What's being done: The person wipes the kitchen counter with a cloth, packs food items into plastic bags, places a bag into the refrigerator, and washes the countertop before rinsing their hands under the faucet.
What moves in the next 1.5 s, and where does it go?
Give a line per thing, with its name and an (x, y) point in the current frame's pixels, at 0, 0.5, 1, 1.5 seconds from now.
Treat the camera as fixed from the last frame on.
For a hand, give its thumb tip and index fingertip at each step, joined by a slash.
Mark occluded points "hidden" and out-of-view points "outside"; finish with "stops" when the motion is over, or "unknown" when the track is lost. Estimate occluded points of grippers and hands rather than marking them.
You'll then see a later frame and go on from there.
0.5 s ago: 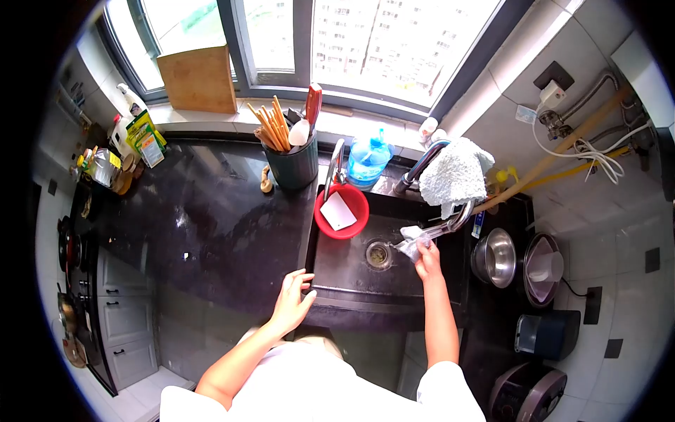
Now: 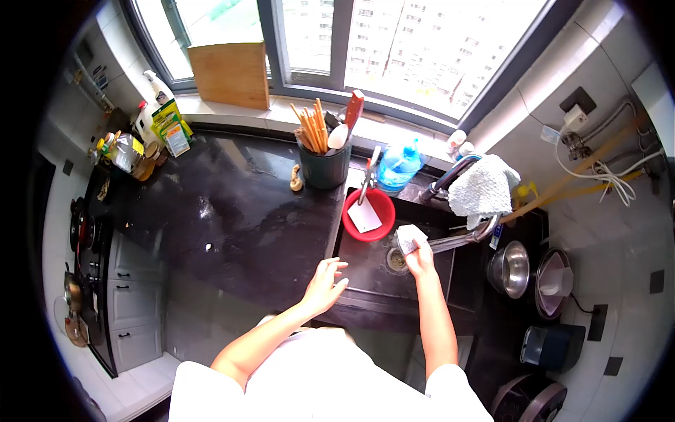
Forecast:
small white-grey wiping cloth: (409, 237) (369, 213) stops
left hand: (345, 283)/(344, 265) (336, 275)/(334, 258) (347, 277)/(343, 260) (363, 278)/(360, 260)
right hand: (415, 235)/(409, 225) (447, 236)/(447, 232) (463, 199)/(466, 193) (425, 278)/(428, 266)

